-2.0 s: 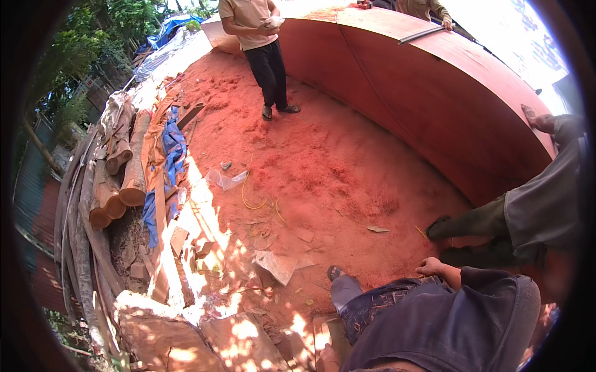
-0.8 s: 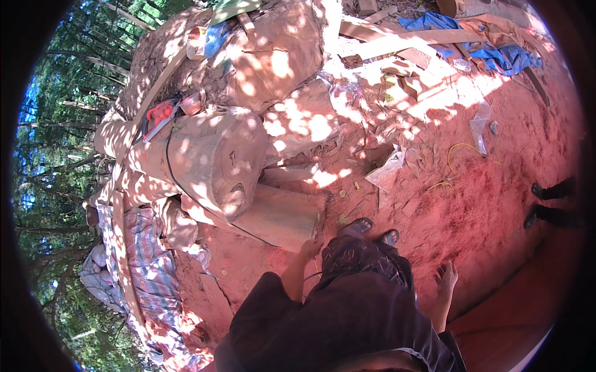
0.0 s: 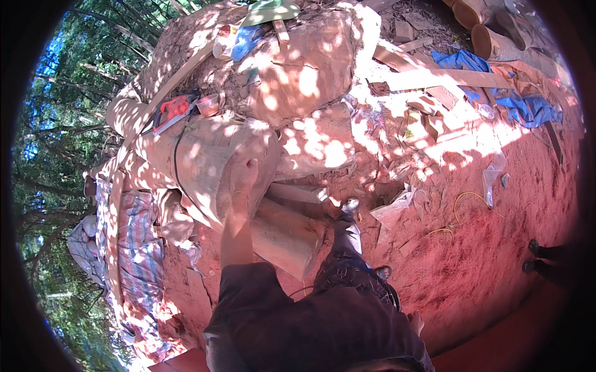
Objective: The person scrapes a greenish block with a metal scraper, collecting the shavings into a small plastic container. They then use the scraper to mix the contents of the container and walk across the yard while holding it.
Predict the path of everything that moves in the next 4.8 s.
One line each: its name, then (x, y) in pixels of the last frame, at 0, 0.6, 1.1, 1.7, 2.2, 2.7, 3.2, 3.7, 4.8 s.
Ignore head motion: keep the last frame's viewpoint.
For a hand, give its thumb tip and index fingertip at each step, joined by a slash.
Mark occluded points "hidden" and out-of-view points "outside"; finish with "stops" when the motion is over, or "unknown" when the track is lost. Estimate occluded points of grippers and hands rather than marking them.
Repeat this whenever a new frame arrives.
small plastic tub of reddish paste: (208, 106) (208, 103) (208, 95) (368, 123) (361, 120) (353, 132) (363, 145) (365, 148) (367, 159)
left hand: (255, 159)/(252, 162) (212, 115)/(203, 106) (214, 115)/(209, 114) (353, 151)/(358, 137) (352, 134)/(343, 102) (353, 148)/(337, 116) (241, 141)/(230, 132) (232, 137)/(227, 133) (206, 147)/(201, 150)
right hand: (414, 311)/(412, 310) (410, 262)/(408, 265) (407, 231)/(407, 235) (372, 146)/(369, 148) (378, 148)/(376, 143) (366, 146)/(370, 145) (371, 155)/(370, 159) (375, 156)/(375, 155) (376, 171)/(376, 170)

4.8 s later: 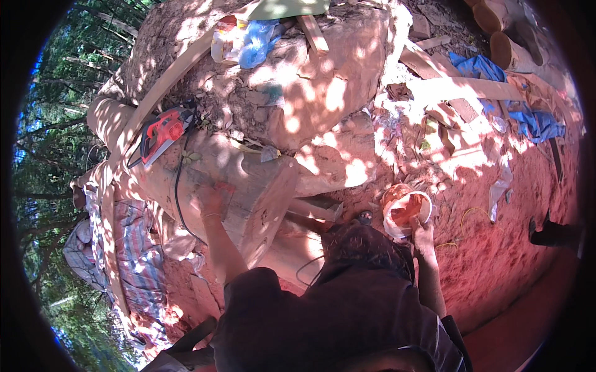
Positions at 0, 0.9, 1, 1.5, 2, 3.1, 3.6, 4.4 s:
small plastic tub of reddish paste: (407, 208) (425, 226) (424, 223) (420, 221) (413, 215) (409, 209) (413, 212) (412, 223)
flat greenish rectangular putty blade: (269, 94) (278, 102) (282, 107) (296, 119) (282, 156) (334, 187) (368, 192) (413, 191)
left hand: (214, 184)/(208, 187) (274, 108)/(276, 115) (274, 112)/(278, 119) (291, 134)/(299, 135) (281, 172)/(283, 171) (337, 206)/(332, 194) (355, 200)/(353, 186) (407, 223)/(406, 199)
right hand: (412, 219)/(411, 215) (427, 237)/(423, 235) (427, 232)/(423, 231) (425, 230)/(420, 232) (418, 224)/(414, 222) (413, 217)/(410, 216) (418, 219)/(415, 216) (424, 231)/(418, 226)

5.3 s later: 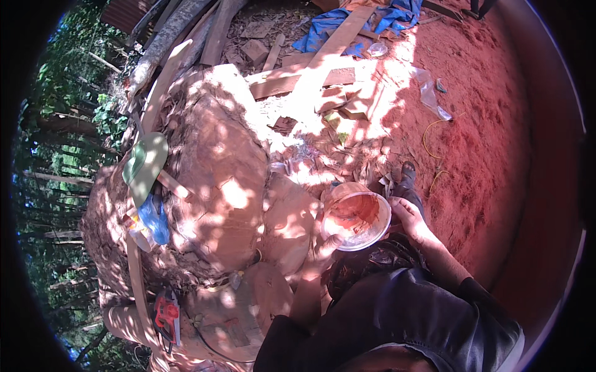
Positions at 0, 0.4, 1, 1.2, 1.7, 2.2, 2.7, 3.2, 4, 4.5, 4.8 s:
small plastic tub of reddish paste: (355, 217) (412, 146) (357, 91) (313, 103) (200, 140) (171, 150) (159, 131) (168, 140) (169, 132) stops
flat greenish rectangular putty blade: (387, 189) (398, 137) (427, 92) (406, 83) (348, 65) (281, 77) (238, 66) (188, 98) (170, 98) (197, 84) (191, 78)
long metal chisel scraper with wide blade: hidden hidden hidden hidden hidden (183, 133) (183, 133) (183, 133) (195, 106) (203, 87) (199, 83)
left hand: (343, 236)/(333, 204) (392, 157)/(391, 146) (344, 108)/(344, 106) (306, 126)/(309, 120) (196, 163)/(212, 153) (165, 171)/(183, 167) (154, 145)/(155, 162) (163, 156)/(170, 171) (165, 147)/(179, 164) (166, 150)/(186, 153) (165, 157)/(186, 163)
right hand: (395, 199)/(386, 201) (407, 142)/(404, 143) (433, 94)/(432, 98) (416, 84)/(414, 88) (357, 63)/(352, 71) (291, 72)/(291, 78) (245, 60)/(246, 65) (195, 89)/(196, 99) (177, 93)/(179, 98) (205, 76)/(203, 78) (200, 70)/(200, 74)

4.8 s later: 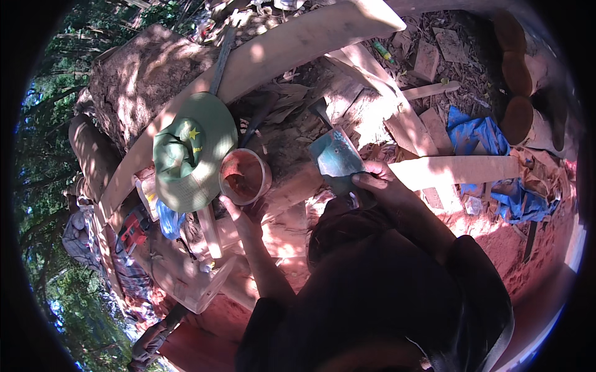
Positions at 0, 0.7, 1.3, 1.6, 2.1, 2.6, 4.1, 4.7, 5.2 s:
flat greenish rectangular putty blade: (336, 159) (350, 158) (339, 129) (336, 102) (338, 96) (323, 97) (347, 80) (341, 86) (340, 87)
long metal chisel scraper with wide blade: (339, 144) (349, 147) (413, 128) (395, 114) (382, 123) (390, 134) (391, 143) (372, 105) (372, 105)
left hand: (220, 198)/(240, 188) (355, 173)/(358, 171) (341, 139)/(339, 131) (331, 105)/(328, 106) (329, 96)/(328, 97) (314, 103)/(312, 102) (337, 74)/(337, 80) (332, 76)/(328, 81) (331, 79)/(328, 84)
right hand: (354, 178)/(347, 180) (368, 181)/(363, 180) (412, 175)/(424, 134) (395, 140)/(396, 138) (379, 136)/(382, 142) (384, 153)/(388, 158) (389, 150)/(385, 151) (385, 111)/(384, 98) (385, 111)/(380, 101)

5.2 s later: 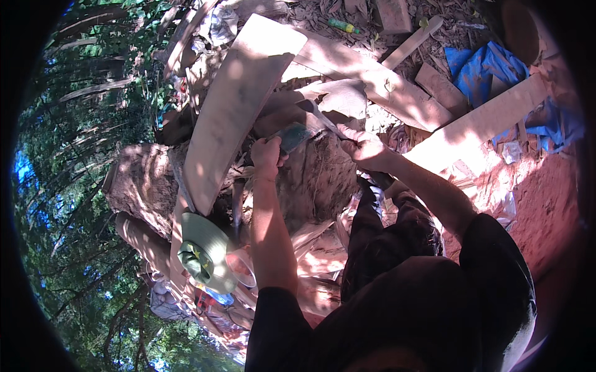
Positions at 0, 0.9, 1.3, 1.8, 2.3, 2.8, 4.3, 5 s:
long metal chisel scraper with wide blade: (337, 133) (333, 152) (332, 149) (335, 145) (338, 150) (341, 166) (335, 160) (329, 154)
left hand: (278, 137)/(278, 142) (284, 138)/(284, 143) (283, 138)/(284, 142) (283, 137)/(284, 142) (282, 137)/(285, 142) (288, 151)/(287, 155) (297, 148)/(298, 149) (297, 147)/(299, 146)
right hand: (345, 148)/(339, 133) (339, 160)/(334, 152) (339, 159)/(334, 154) (338, 154)/(331, 142) (345, 162)/(339, 154) (351, 179)/(343, 159) (339, 166)/(327, 155) (335, 164)/(331, 160)

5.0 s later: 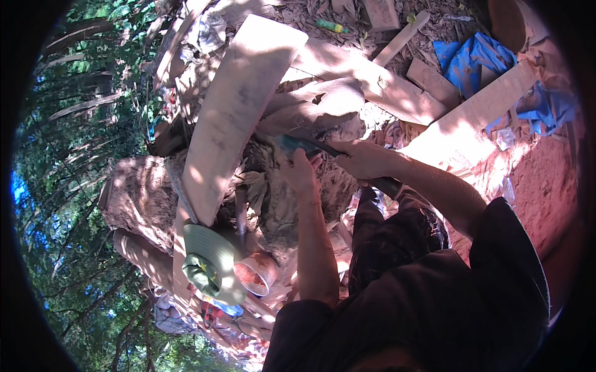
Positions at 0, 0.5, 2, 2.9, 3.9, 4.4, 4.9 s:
flat greenish rectangular putty blade: (297, 145) (296, 145) (294, 144) (294, 143) (299, 147) (301, 155) (283, 145)
long metal chisel scraper with wide blade: (335, 153) (335, 152) (336, 159) (350, 167) (360, 153) (348, 161) (373, 153)
left hand: (300, 148)/(301, 148) (302, 149)/(299, 145) (298, 147)/(299, 149) (303, 150)/(302, 149) (300, 158)/(299, 158) (292, 163)/(289, 163) (291, 166)/(282, 158)
right hand: (343, 162)/(337, 158) (342, 162)/(333, 157) (338, 163)/(329, 154) (360, 174)/(343, 160) (367, 168)/(361, 154) (360, 173)/(349, 156) (373, 171)/(371, 168)

